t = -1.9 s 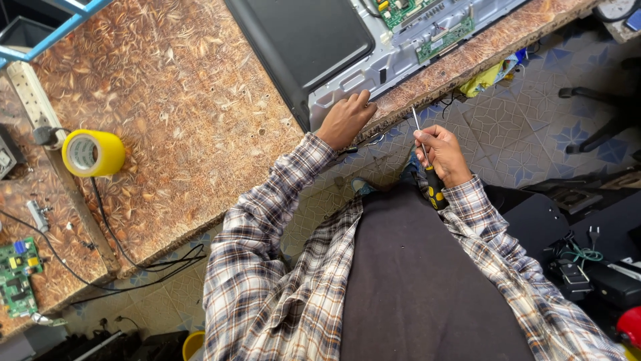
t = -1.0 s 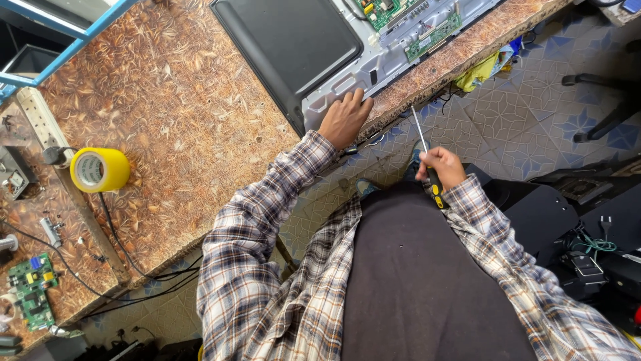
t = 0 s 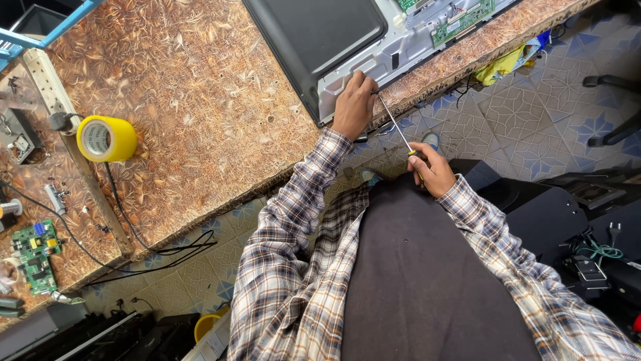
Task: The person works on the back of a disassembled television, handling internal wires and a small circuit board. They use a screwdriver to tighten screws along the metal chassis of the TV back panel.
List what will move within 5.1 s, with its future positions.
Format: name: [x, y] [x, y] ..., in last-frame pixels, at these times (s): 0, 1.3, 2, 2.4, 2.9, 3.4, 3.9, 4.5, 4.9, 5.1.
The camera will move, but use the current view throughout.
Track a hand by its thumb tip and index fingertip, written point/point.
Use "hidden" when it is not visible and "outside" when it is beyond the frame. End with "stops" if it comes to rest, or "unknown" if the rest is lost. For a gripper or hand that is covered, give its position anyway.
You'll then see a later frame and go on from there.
yellow and black screwdriver: [413, 153] [409, 154] [411, 151] [409, 152] [408, 153] [419, 156] [428, 162] [435, 153] [465, 120] [471, 120]
left hand: [375, 95]/[372, 91] [373, 96]/[373, 91] [374, 96]/[373, 92] [375, 96]/[374, 92] [376, 95]/[381, 91] [379, 95]/[380, 95] [379, 102]/[376, 100] [399, 128]/[410, 124] [458, 65]/[465, 72] [457, 63]/[462, 62]
right hand: [413, 157]/[408, 145] [405, 145]/[402, 147] [401, 136]/[403, 137] [400, 133]/[398, 140] [393, 136]/[400, 136] [403, 140]/[412, 138] [426, 144]/[423, 148] [424, 168]/[426, 145] [470, 142]/[466, 133] [482, 136]/[475, 131]

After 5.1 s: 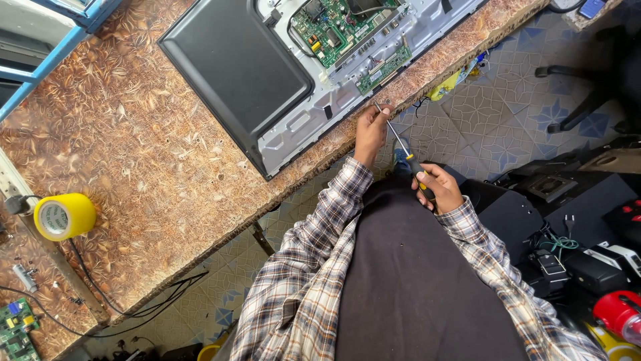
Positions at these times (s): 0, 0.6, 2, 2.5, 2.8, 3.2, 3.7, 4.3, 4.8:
yellow and black screwdriver: [410, 157] [413, 152] [409, 151] [408, 152] [409, 152] [417, 146] [418, 145] stops
left hand: [386, 110]/[391, 108] [385, 105]/[390, 104] [370, 106]/[370, 91] [369, 108]/[370, 93] stops
right hand: [420, 173]/[415, 167] [430, 163]/[413, 164] [413, 160]/[414, 156] [416, 154]/[409, 162] [407, 163]/[419, 152] [447, 152]/[440, 161] [450, 167]/[443, 160] [451, 171]/[454, 159] [458, 166]/[456, 156]

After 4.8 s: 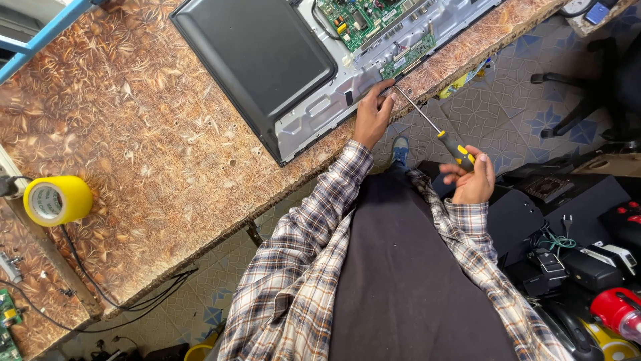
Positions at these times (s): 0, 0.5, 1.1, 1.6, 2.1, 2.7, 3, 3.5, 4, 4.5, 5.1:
yellow and black screwdriver: [442, 134] [443, 134] [442, 134] [447, 139] [472, 129] [478, 110] [478, 109] [468, 113] [473, 113] stops
left hand: [391, 99]/[394, 83] [392, 98]/[394, 82] [391, 97]/[394, 83] [388, 91]/[391, 91] [373, 93]/[384, 113] [389, 96]/[399, 107] [391, 98]/[401, 108] stops
right hand: [479, 158]/[476, 149] [472, 159]/[473, 147] [474, 155]/[472, 148] [481, 158]/[480, 152] [506, 150]/[504, 143] [511, 134]/[511, 128] [512, 135]/[512, 129] [502, 137]/[489, 135] [499, 138]/[507, 126] [518, 136]/[504, 128] [514, 137]/[510, 126]

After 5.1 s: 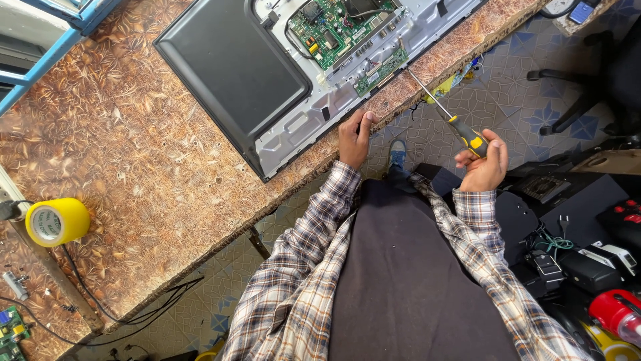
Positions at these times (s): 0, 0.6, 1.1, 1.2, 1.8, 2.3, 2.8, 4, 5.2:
yellow and black screwdriver: [453, 119] [452, 120] [455, 119] [454, 120] [452, 120] [451, 132] [427, 146] [502, 80] [500, 80]
left hand: [368, 114]/[377, 124] [368, 115]/[377, 124] [369, 114]/[378, 123] [369, 114]/[378, 123] [369, 115]/[377, 124] [361, 114]/[372, 116] [359, 116]/[362, 136] [356, 109]/[367, 119] [360, 110]/[370, 120]
right hand: [493, 144]/[489, 133] [490, 144]/[487, 131] [484, 145]/[489, 132] [482, 147]/[487, 132] [485, 145]/[484, 136] [491, 151]/[487, 144] [474, 151]/[468, 148] [531, 109]/[528, 100] [529, 109]/[527, 101]

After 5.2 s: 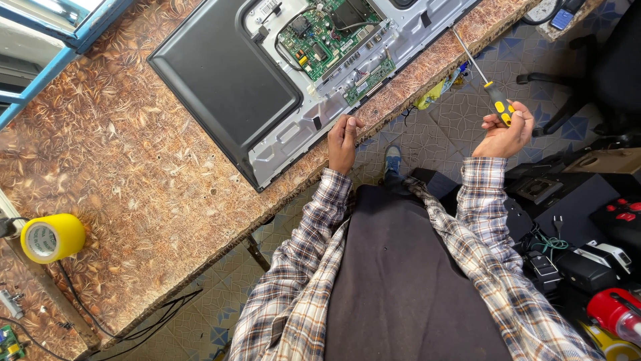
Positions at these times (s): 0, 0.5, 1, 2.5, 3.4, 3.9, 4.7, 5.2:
yellow and black screwdriver: [488, 85] [488, 85] [489, 85] [497, 77] [492, 84] [495, 82] [497, 81] [501, 78]
left hand: [352, 118]/[362, 128] [352, 118]/[362, 128] [352, 117]/[362, 128] [446, 45]/[451, 28] [455, 21]/[460, 5] [452, 25]/[457, 8] [456, 18]/[466, 3] [459, 14]/outside
right hand: [517, 113]/[515, 105] [519, 113]/[515, 106] [519, 113]/[517, 105] [541, 97]/[525, 92] [525, 103]/[524, 93] [524, 103]/[528, 93] [544, 96]/[530, 89] [535, 103]/[540, 86]

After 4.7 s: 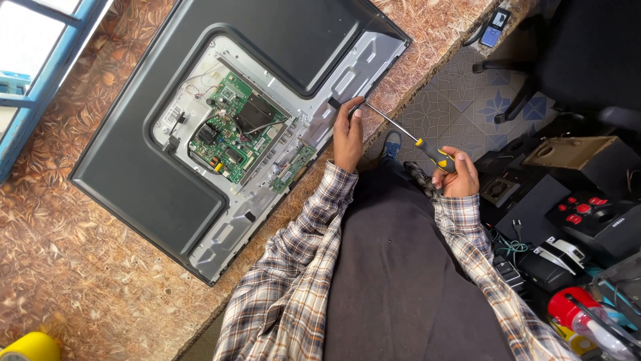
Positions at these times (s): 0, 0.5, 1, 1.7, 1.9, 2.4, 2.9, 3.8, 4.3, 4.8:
yellow and black screwdriver: [419, 142] [421, 140] [424, 141] [422, 139] [421, 141] [424, 147] [453, 127] [462, 99] stops
left hand: [355, 114]/[362, 98] [356, 111]/[363, 97] [355, 113]/[362, 98] [364, 123]/[368, 114] [364, 119]/[366, 109] [357, 110]/[372, 110] [353, 111]/[368, 121] [411, 59]/[408, 42] stops
right hand: [462, 157]/[450, 148] [455, 165]/[457, 146] [460, 159]/[458, 147] [456, 160]/[453, 145] [456, 157]/[452, 148] [463, 158]/[460, 153] [485, 147]/[482, 143] [496, 122]/[495, 118] stops

